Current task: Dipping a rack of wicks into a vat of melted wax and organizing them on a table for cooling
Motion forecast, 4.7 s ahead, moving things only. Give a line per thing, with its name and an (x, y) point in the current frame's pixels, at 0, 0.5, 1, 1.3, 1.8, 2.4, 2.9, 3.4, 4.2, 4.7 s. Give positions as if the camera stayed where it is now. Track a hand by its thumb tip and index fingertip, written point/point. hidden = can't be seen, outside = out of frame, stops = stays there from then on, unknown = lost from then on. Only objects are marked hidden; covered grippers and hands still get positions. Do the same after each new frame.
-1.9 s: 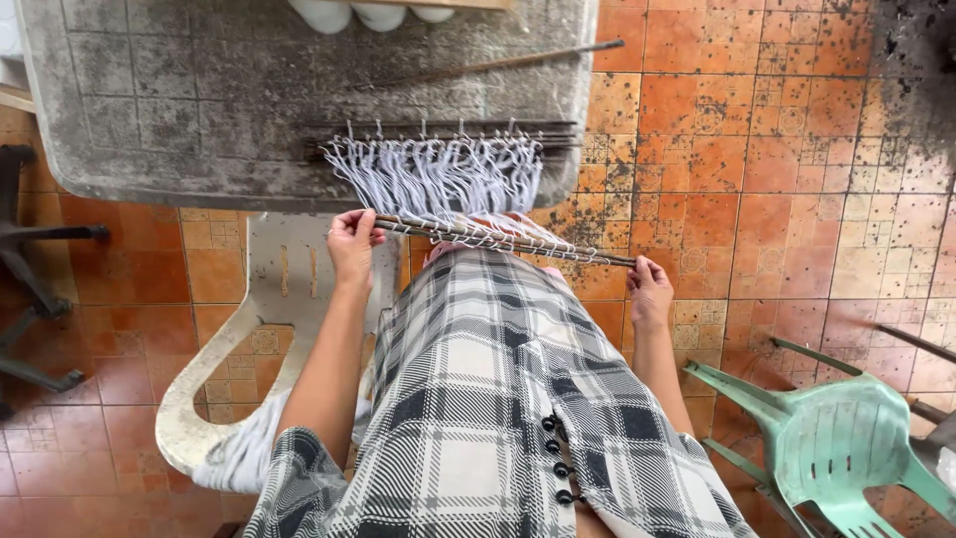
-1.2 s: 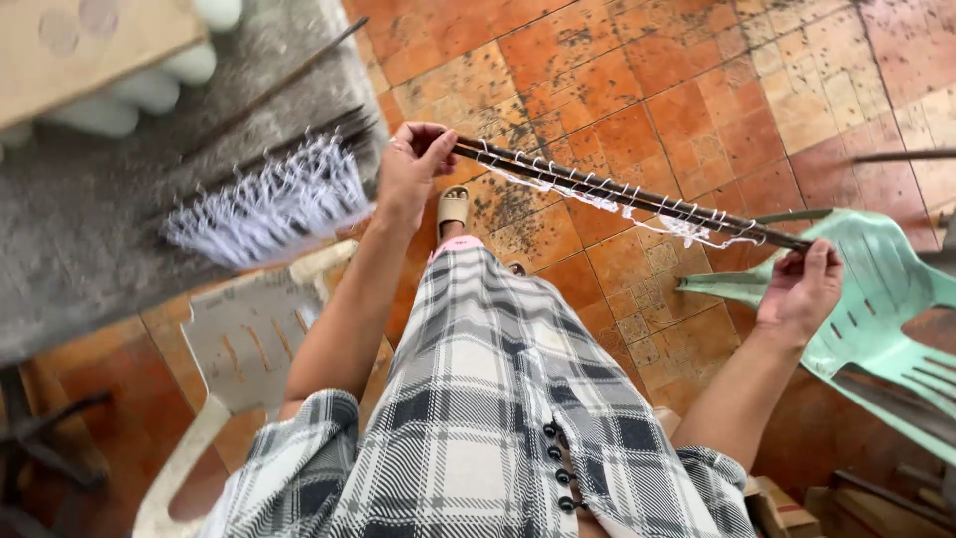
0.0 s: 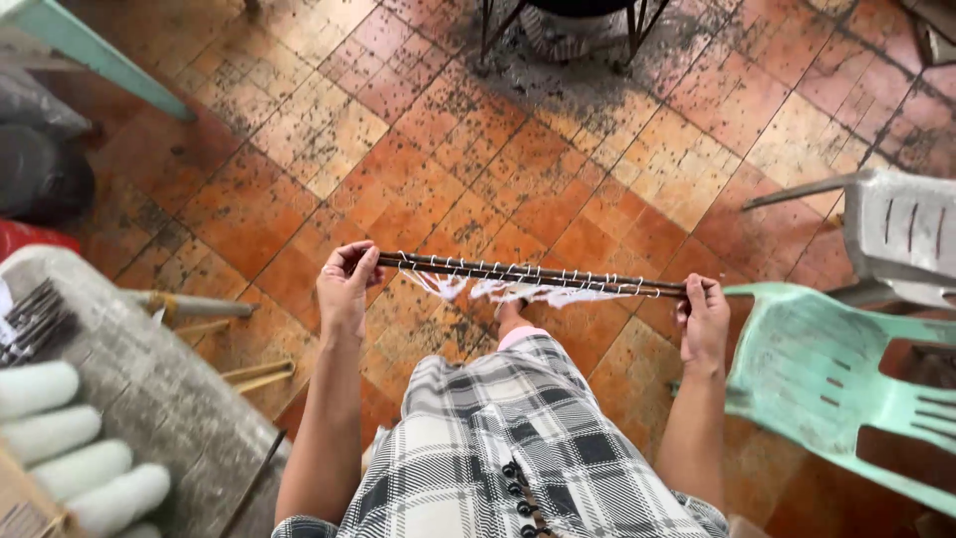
wooden rod with white wicks: (530, 273) (575, 65) outside outside outside outside outside outside outside outside
wooden rod with white wicks: (530, 279) (575, 71) outside outside outside outside outside outside outside outside
left hand: (375, 248)/(369, 243) (424, 59)/(417, 61) outside outside outside outside outside outside outside outside
right hand: (696, 273)/(690, 280) (734, 52)/(719, 62) outside outside outside outside outside outside outside outside

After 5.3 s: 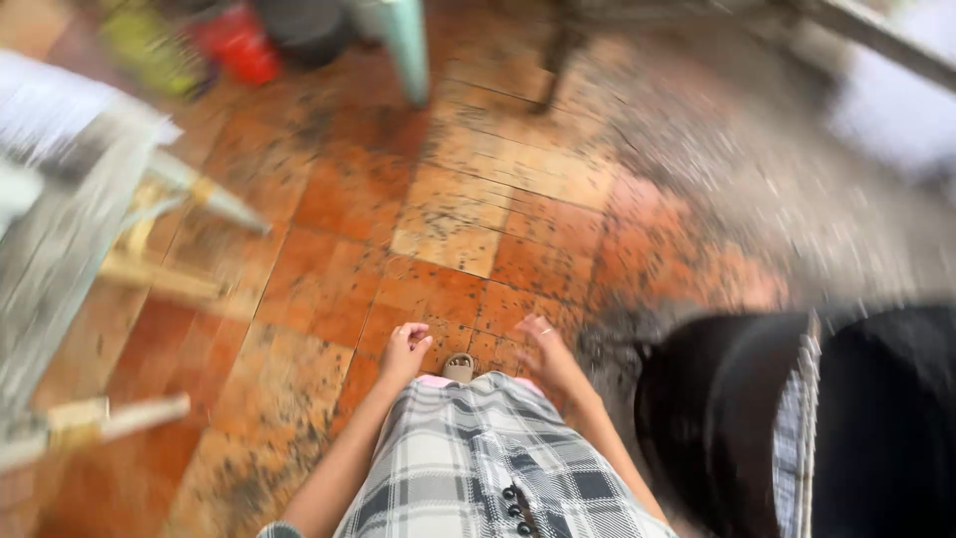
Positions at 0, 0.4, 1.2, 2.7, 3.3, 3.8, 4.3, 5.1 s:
wooden rod with white wicks: (808, 433) (808, 433) (808, 433) (808, 433) (808, 433) (828, 438) (801, 455) outside
plain wooden stick: hidden hidden outside (558, 309) (773, 375) (804, 458) (854, 444) (847, 444)
left hand: (429, 341)/(426, 331) (304, 375)/(303, 370) outside (478, 304)/(487, 298) (606, 217)/(616, 220) (832, 386)/(840, 389) (813, 420)/(808, 424) outside
right hand: (523, 357)/(523, 332) (472, 357)/(467, 335) (230, 285)/(241, 272) (494, 293)/(482, 280) (749, 367)/(767, 366) (837, 466)/(839, 457) (823, 442)/(878, 461) (830, 443)/(875, 466)

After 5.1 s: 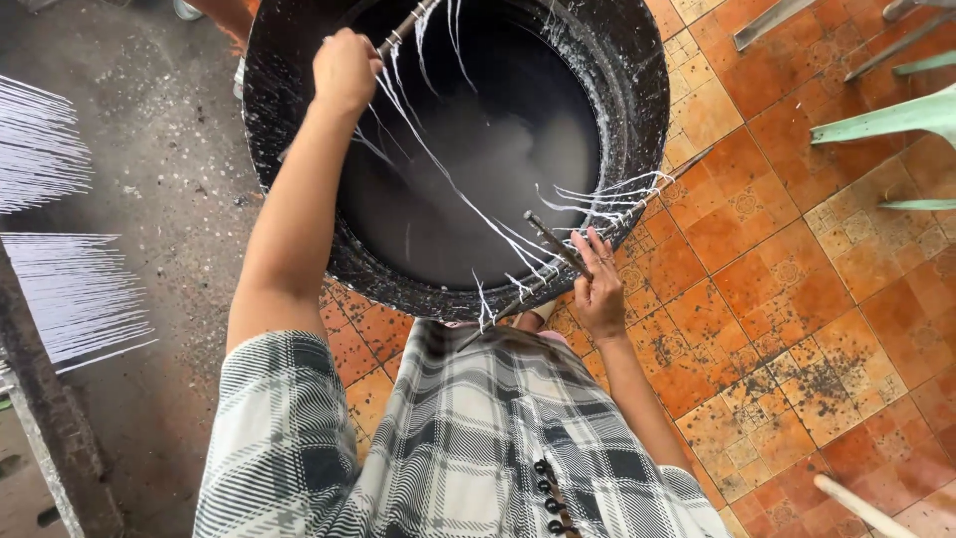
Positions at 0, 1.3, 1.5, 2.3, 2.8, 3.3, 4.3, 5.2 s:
wooden rod with white wicks: (391, 42) (485, 150) (504, 150) (484, 166) (471, 148) (486, 165) (488, 158) (496, 182)
plain wooden stick: (580, 265) (583, 254) (587, 256) (593, 228) (596, 226) (603, 222) (611, 222) (610, 216)
left hand: (383, 69)/(376, 61) (474, 173)/(467, 166) (486, 177)/(484, 171) (471, 179)/(469, 174) (459, 168)/(455, 164) (476, 179)/(473, 174) (478, 173)/(474, 168) (485, 196)/(482, 193)
right hand: (590, 273)/(580, 236) (588, 266)/(574, 228) (590, 268)/(577, 229) (595, 250)/(597, 224) (595, 245)/(598, 221) (601, 244)/(605, 221) (611, 241)/(615, 220) (611, 237)/(614, 216)

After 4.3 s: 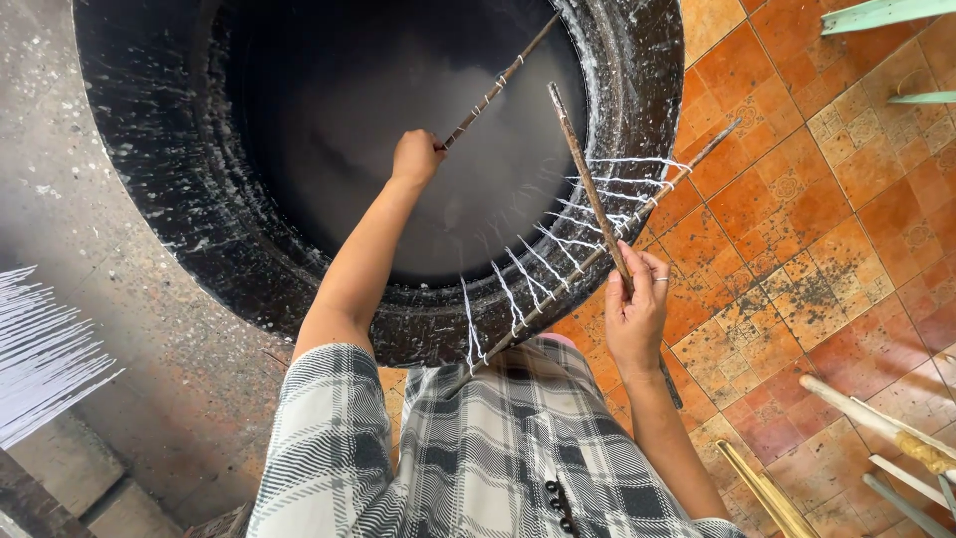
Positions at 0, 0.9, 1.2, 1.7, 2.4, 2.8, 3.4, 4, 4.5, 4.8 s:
wooden rod with white wicks: (453, 138) (466, 164) (463, 154) (450, 147) (416, 218) (406, 251) (394, 293) (398, 304) (413, 308) (409, 295)
plain wooden stick: (615, 250) (614, 243) (621, 238) (630, 229) (532, 180) (498, 225) (542, 236) (538, 211) (557, 199) (653, 165)
left hand: (443, 156)/(438, 149) (455, 180)/(451, 177) (450, 170)/(447, 167) (440, 166)/(437, 162) (381, 210)/(381, 207) (358, 240)/(359, 238) (289, 332)/(262, 305) (245, 386)/(219, 357) (139, 454)/(156, 426) (137, 422)/(151, 401)
right hand: (617, 274)/(621, 247) (617, 271)/(620, 243) (626, 268)/(629, 239) (635, 261)/(643, 223) (474, 230)/(453, 192) (449, 283)/(431, 242) (483, 287)/(481, 252) (488, 270)/(480, 234) (491, 261)/(487, 218) (543, 217)/(533, 179)

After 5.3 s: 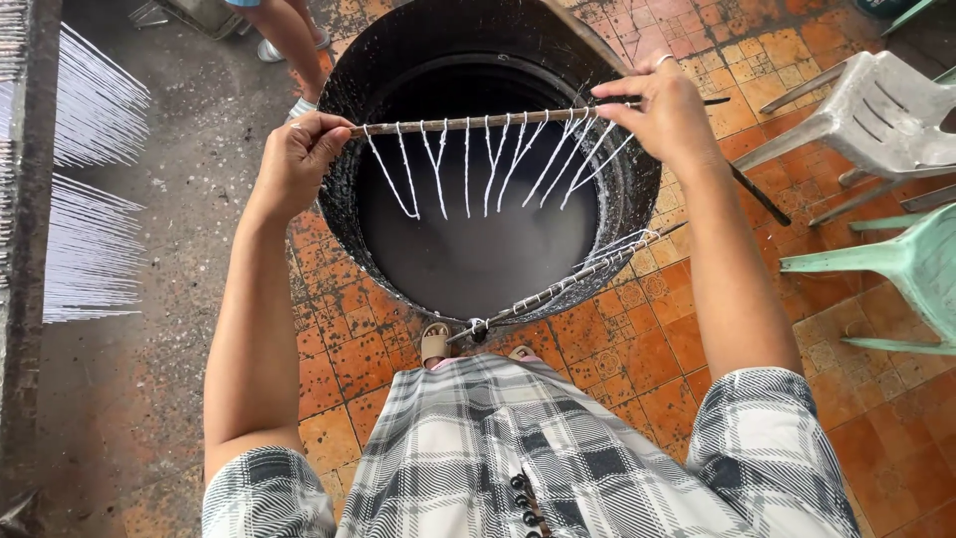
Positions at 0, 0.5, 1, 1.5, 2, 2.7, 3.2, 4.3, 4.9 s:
wooden rod with white wicks: (515, 118) (501, 123) (487, 129) (488, 126) (499, 125) (495, 123) (488, 106) (460, 39) (450, 42)
plain wooden stick: (650, 93) (677, 99) (645, 93) (653, 94) (666, 99) (656, 101) (704, 220) (642, 270) (683, 280)
left hand: (346, 130)/(353, 132) (333, 135)/(340, 137) (320, 136)/(336, 137) (313, 130)/(332, 130) (318, 126)/(335, 126) (304, 121)/(323, 123) (292, 125)/(310, 124) (239, 96)/(262, 92) (243, 102)/(259, 100)
right hand: (600, 113)/(598, 93) (632, 116)/(631, 99) (619, 124)/(615, 108) (621, 123)/(617, 106) (628, 127)/(625, 102) (617, 128)/(615, 94) (701, 247)/(712, 200) (612, 253)/(592, 229) (662, 265)/(642, 225)

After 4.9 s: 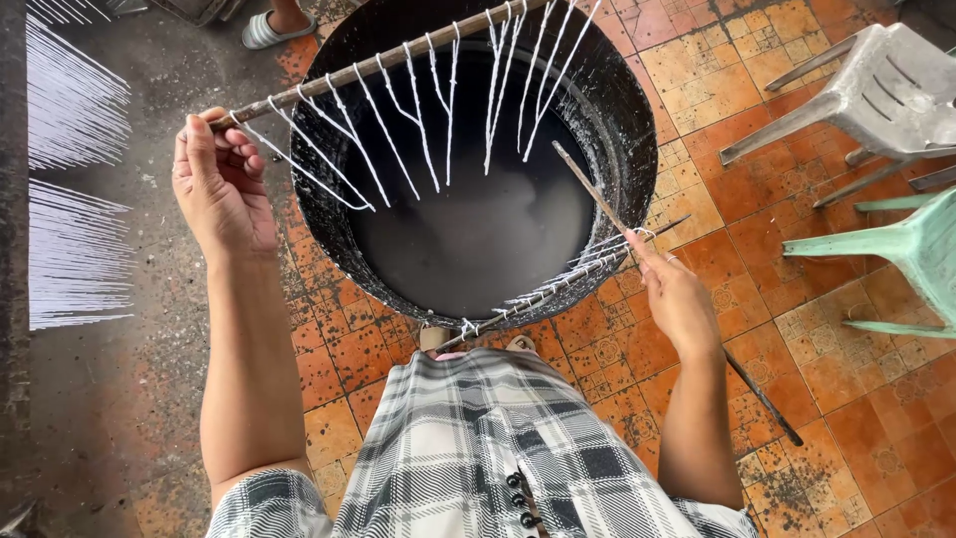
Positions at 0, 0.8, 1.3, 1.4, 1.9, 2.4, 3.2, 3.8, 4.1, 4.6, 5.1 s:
wooden rod with white wicks: (418, 46) (426, 32) (448, 49) (451, 50) (461, 48) (443, 37) (447, 46) (413, 50) (414, 56) (423, 57) (413, 49)
plain wooden stick: (672, 288) (673, 311) (674, 294) (669, 276) (646, 260) (632, 264) (647, 246) (613, 279) (657, 280) (641, 219) (602, 262)
left hand: (194, 122)/(214, 118) (198, 107)/(218, 106) (225, 112)/(245, 110) (229, 114)/(248, 112) (228, 115)/(249, 112) (216, 107)/(236, 102) (213, 122)/(235, 120) (204, 121)/(226, 118) (211, 122)/(231, 119) (216, 125)/(239, 119) (211, 121)/(231, 112)
right hand: (652, 272)/(630, 231) (648, 289)/(631, 253) (659, 284)/(651, 239) (658, 273)/(652, 227) (623, 244)/(617, 210) (605, 241)/(591, 216) (628, 244)/(608, 197) (584, 257)/(560, 236) (630, 266)/(601, 225) (633, 227)/(615, 181) (571, 240)/(549, 218)

